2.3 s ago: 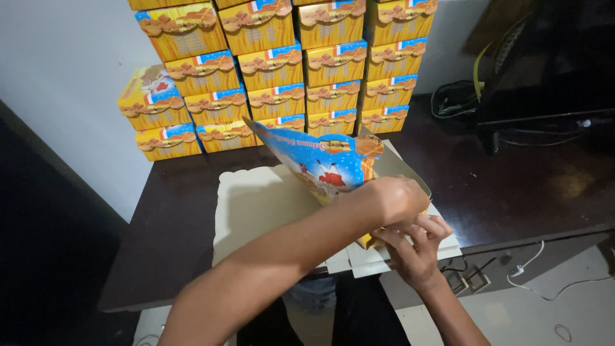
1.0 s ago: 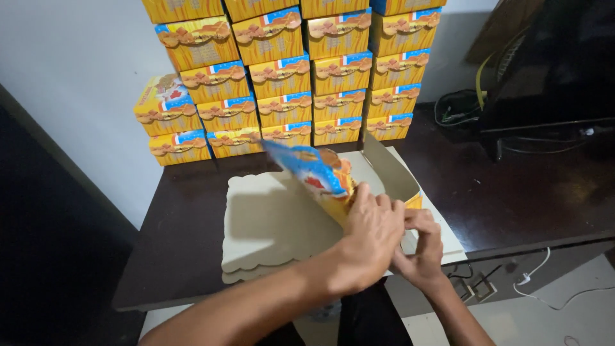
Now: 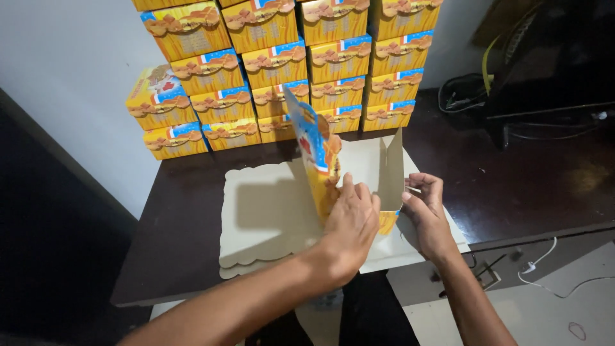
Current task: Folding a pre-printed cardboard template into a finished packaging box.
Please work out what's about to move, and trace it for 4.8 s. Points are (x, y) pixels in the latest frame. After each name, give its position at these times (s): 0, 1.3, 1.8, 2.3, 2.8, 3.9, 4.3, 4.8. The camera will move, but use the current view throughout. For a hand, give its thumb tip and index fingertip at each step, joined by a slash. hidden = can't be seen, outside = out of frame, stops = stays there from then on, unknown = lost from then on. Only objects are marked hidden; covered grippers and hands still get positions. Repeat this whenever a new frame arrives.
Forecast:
yellow and blue printed cardboard box template: (348, 173) (344, 165) (339, 164) (336, 164) (339, 164) (332, 184) (324, 169) (313, 178)
left hand: (363, 217)/(366, 207) (325, 224)/(325, 226) (330, 228)/(328, 227) (333, 229)/(336, 225) (321, 224)/(331, 211) (319, 225)/(312, 232) (279, 180)/(283, 187) (325, 236)/(335, 200)
right hand: (408, 196)/(413, 179) (319, 201)/(321, 204) (318, 204)/(320, 207) (316, 205)/(317, 211) (325, 202)/(309, 202) (389, 149)/(386, 148) (427, 230)/(403, 189) (340, 256)/(345, 235)

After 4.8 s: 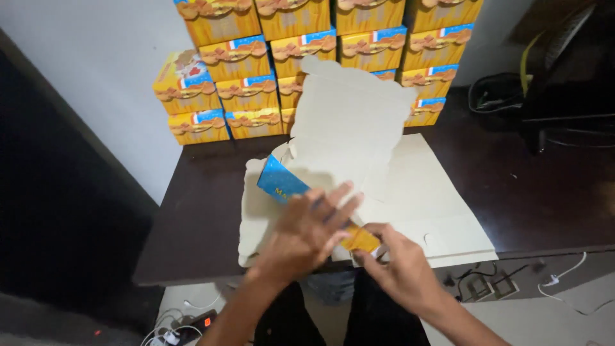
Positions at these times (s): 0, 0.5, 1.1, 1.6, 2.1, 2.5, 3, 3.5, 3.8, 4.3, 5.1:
yellow and blue printed cardboard box template: (336, 173) (341, 184) (342, 182) (343, 185) (342, 175) (336, 175) (345, 176) (329, 166) (342, 163) (341, 162) (333, 163)
left hand: (345, 233)/(360, 197) (334, 269)/(312, 249) (328, 268)/(299, 254) (317, 239)/(292, 238) (329, 221)/(313, 223) (327, 226)/(322, 218) (317, 208)/(325, 206) (322, 208)/(324, 203) (328, 221)/(333, 202) (323, 218)/(337, 197) (302, 211)/(308, 193)
right hand: (359, 254)/(365, 234) (375, 243)/(351, 225) (361, 266)/(345, 247) (361, 257)/(351, 254) (345, 253)/(346, 250) (325, 248)/(338, 248) (335, 241)/(348, 243) (336, 222)/(341, 225) (341, 218)/(343, 222) (336, 222)/(340, 222) (341, 217)/(346, 220)

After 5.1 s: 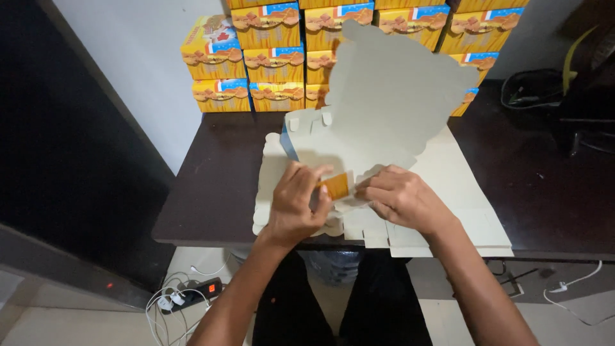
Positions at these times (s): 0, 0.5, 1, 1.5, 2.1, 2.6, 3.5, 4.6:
yellow and blue printed cardboard box template: (360, 139) (366, 136) (367, 134) (363, 132) (347, 133) (343, 133) (344, 134) (332, 134)
left hand: (322, 186)/(330, 168) (331, 198)/(340, 193) (344, 195)/(341, 181) (339, 183)/(342, 177) (328, 177)/(339, 173) (329, 181)/(340, 168) (332, 179)/(338, 170) (330, 186)/(336, 170)
right hand: (362, 195)/(366, 199) (359, 193)/(369, 191) (356, 187)/(352, 183) (348, 181)/(358, 164) (343, 190)/(352, 193) (343, 190)/(352, 193) (342, 196)/(349, 197) (342, 190)/(344, 189)

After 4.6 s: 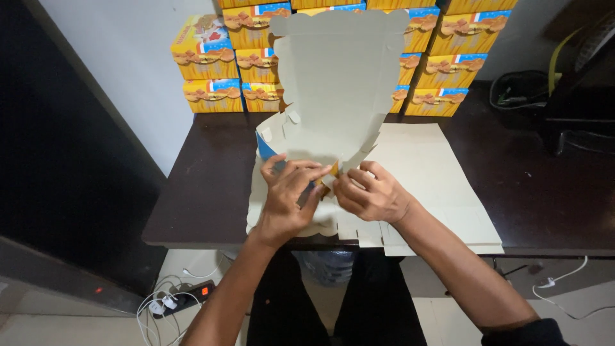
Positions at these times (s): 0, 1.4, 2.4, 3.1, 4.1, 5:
left hand: (323, 184)/(330, 168) (330, 185)/(337, 169) (341, 192)/(331, 175) (333, 194)/(328, 175) (314, 190)/(315, 194) (320, 191)/(317, 195)
right hand: (335, 188)/(337, 187) (334, 188)/(336, 189) (326, 186)/(329, 162) (328, 180)/(328, 166) (326, 205)/(323, 192) (327, 196)/(327, 200)

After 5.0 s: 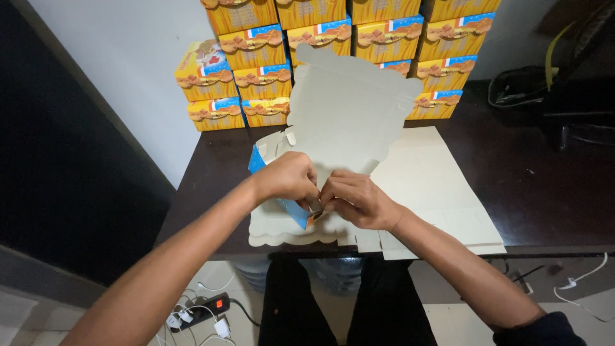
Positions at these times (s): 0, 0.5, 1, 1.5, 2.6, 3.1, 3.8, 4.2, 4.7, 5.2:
yellow and blue printed cardboard box template: (329, 146) (330, 145) (324, 150) (340, 142) (342, 138) (336, 136) (333, 138) (342, 145) (342, 148) (341, 141)
left hand: (317, 199)/(314, 203) (334, 172)/(322, 176) (318, 220)/(308, 189) (298, 207)/(291, 176) (322, 181)/(325, 178) (334, 175)/(336, 179) (335, 178)/(338, 179) (340, 188)/(349, 190) (351, 185)/(359, 196) (356, 174)/(363, 178)
right hand: (322, 204)/(322, 208) (322, 194)/(327, 193) (314, 202)/(319, 205) (344, 186)/(352, 179) (420, 139)/(447, 123) (395, 134)/(448, 94) (394, 141)/(382, 119) (384, 170)/(392, 175) (384, 199)/(389, 197) (385, 186)/(382, 181)

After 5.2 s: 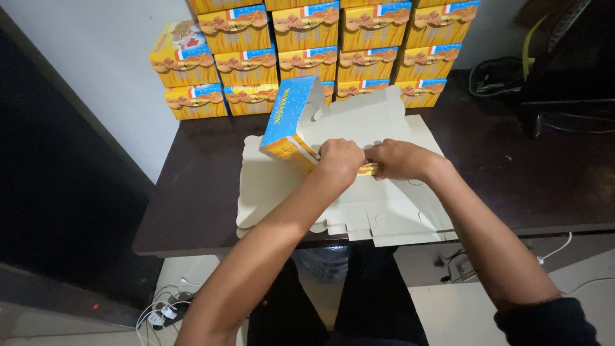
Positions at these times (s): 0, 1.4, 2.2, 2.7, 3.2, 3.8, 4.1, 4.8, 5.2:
yellow and blue printed cardboard box template: (329, 130) (336, 128) (328, 130) (327, 132) (317, 132) (293, 132) (293, 129) (297, 132) (297, 133)
left hand: (344, 164)/(351, 167) (329, 170)/(330, 170) (345, 186)/(346, 165) (335, 181)/(340, 172) (342, 171)/(340, 172) (325, 166)/(330, 153) (315, 174)/(314, 164) (323, 170)/(324, 164) (326, 173)/(327, 170)
right hand: (374, 175)/(371, 170) (376, 137)/(418, 103) (350, 165)/(385, 123) (351, 167)/(377, 125) (355, 163)/(379, 115) (332, 194)/(322, 184) (329, 192)/(330, 188) (334, 180)/(333, 177) (337, 179)/(335, 176)

